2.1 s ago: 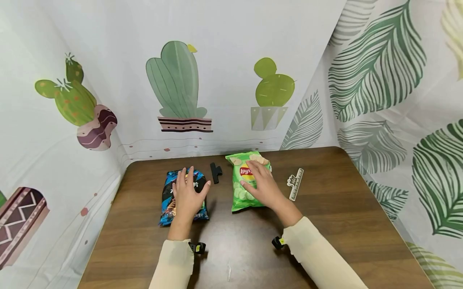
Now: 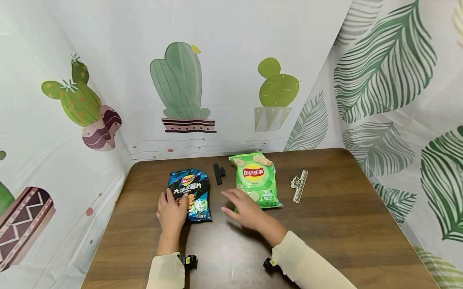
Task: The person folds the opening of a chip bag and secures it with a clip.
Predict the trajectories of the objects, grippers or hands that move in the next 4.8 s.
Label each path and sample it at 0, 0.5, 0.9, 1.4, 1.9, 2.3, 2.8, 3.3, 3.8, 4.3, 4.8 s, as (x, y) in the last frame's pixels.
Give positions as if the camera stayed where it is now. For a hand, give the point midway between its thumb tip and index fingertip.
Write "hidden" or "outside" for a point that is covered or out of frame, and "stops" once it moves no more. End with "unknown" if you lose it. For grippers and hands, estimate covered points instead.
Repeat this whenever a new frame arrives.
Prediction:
blue and black Lay's chip bag: (188, 197) (190, 196) (192, 197) (192, 197) (193, 197) (195, 198) (195, 197) (194, 194) (194, 192) stops
right hand: (223, 201) (220, 206) (219, 207) (217, 210) (215, 211) (214, 211) (215, 210) (216, 207) (217, 203) (217, 199) (218, 195)

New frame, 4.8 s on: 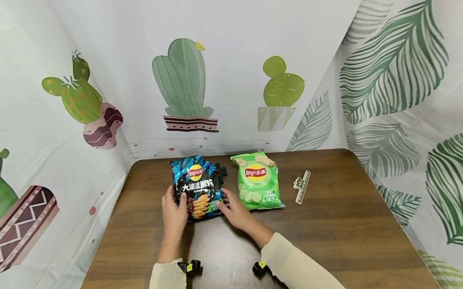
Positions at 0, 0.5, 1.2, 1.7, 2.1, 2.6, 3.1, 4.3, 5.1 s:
left hand: (178, 190) (178, 190) (177, 189) (176, 190) (176, 190) (173, 185) (168, 180) (182, 164) (193, 166)
right hand: (220, 195) (219, 192) (221, 185) stops

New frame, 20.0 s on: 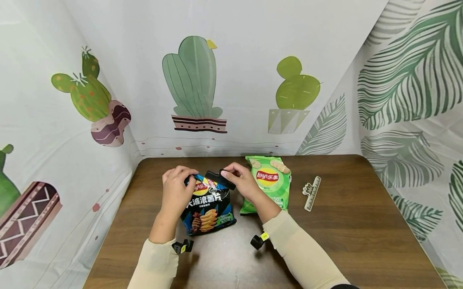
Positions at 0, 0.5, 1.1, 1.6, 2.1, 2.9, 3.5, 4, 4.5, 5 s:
left hand: (196, 175) (196, 175) (196, 176) (196, 175) (196, 175) (195, 175) (196, 175) (190, 172) (180, 167) (172, 170)
right hand: (224, 173) (222, 174) (220, 175) (217, 175) (215, 175) (214, 175) (214, 175) (215, 174) (218, 173) (220, 172)

